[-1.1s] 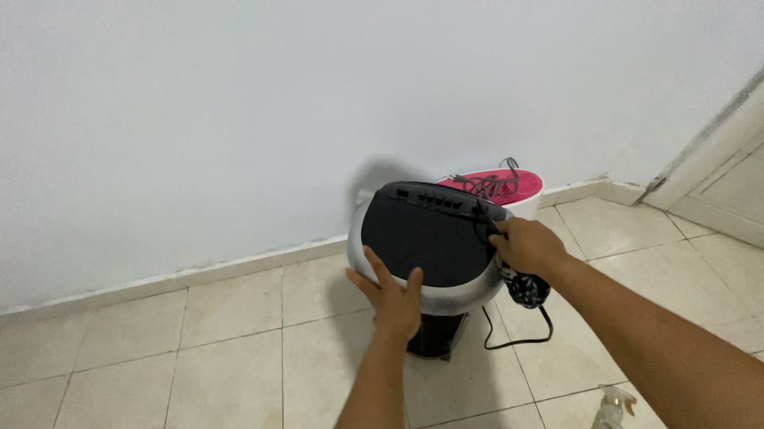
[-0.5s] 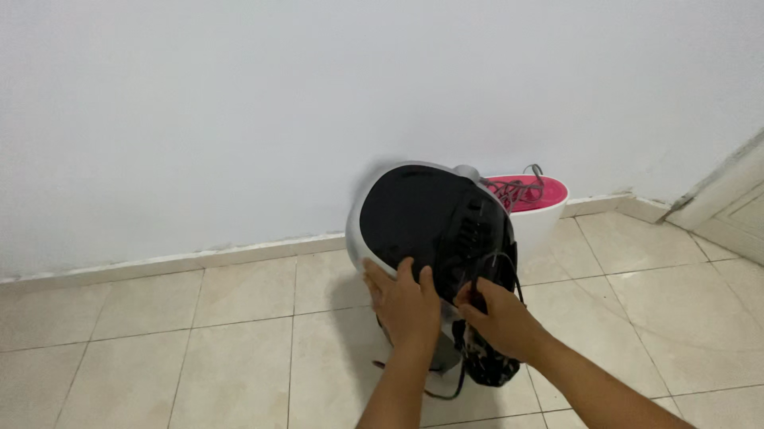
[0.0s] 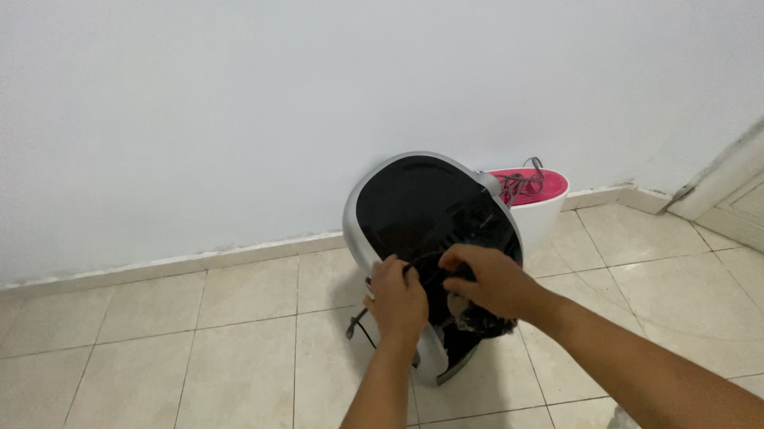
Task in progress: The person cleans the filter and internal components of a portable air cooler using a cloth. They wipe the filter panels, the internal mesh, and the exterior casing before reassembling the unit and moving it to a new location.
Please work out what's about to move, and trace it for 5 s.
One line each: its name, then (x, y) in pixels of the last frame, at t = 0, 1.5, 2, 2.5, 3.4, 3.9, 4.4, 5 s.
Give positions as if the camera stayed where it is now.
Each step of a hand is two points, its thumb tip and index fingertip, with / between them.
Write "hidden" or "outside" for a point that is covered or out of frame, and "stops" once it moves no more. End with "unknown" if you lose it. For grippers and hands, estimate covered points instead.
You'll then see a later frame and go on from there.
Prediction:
black and silver air cooler: (432, 250) (427, 269) (327, 362) outside outside outside outside outside
dark patterned cloth: (482, 318) (513, 265) (400, 319) (321, 407) outside outside outside outside
black power cord: (420, 257) (412, 284) (322, 391) outside outside outside outside outside
left hand: (413, 269)/(408, 263) (387, 276)/(364, 302) (272, 411)/outside outside outside outside outside outside
right hand: (451, 282)/(447, 254) (470, 248)/(481, 216) (356, 322)/(355, 276) outside/(255, 378) outside outside outside outside

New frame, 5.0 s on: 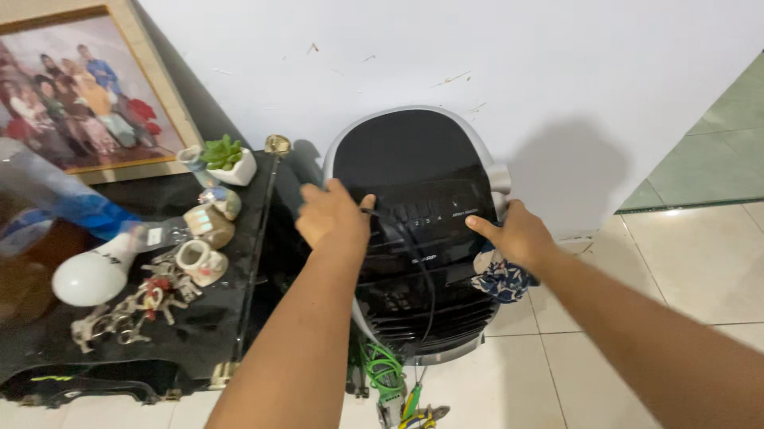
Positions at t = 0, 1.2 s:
black and silver air cooler: (418, 232) (421, 293)
dark patterned cloth: (503, 278) (542, 237)
black power cord: (412, 248) (542, 300)
left hand: (370, 198)/(329, 195) (434, 215)/(407, 177)
right hand: (465, 217)/(503, 198) (557, 164)/(546, 177)

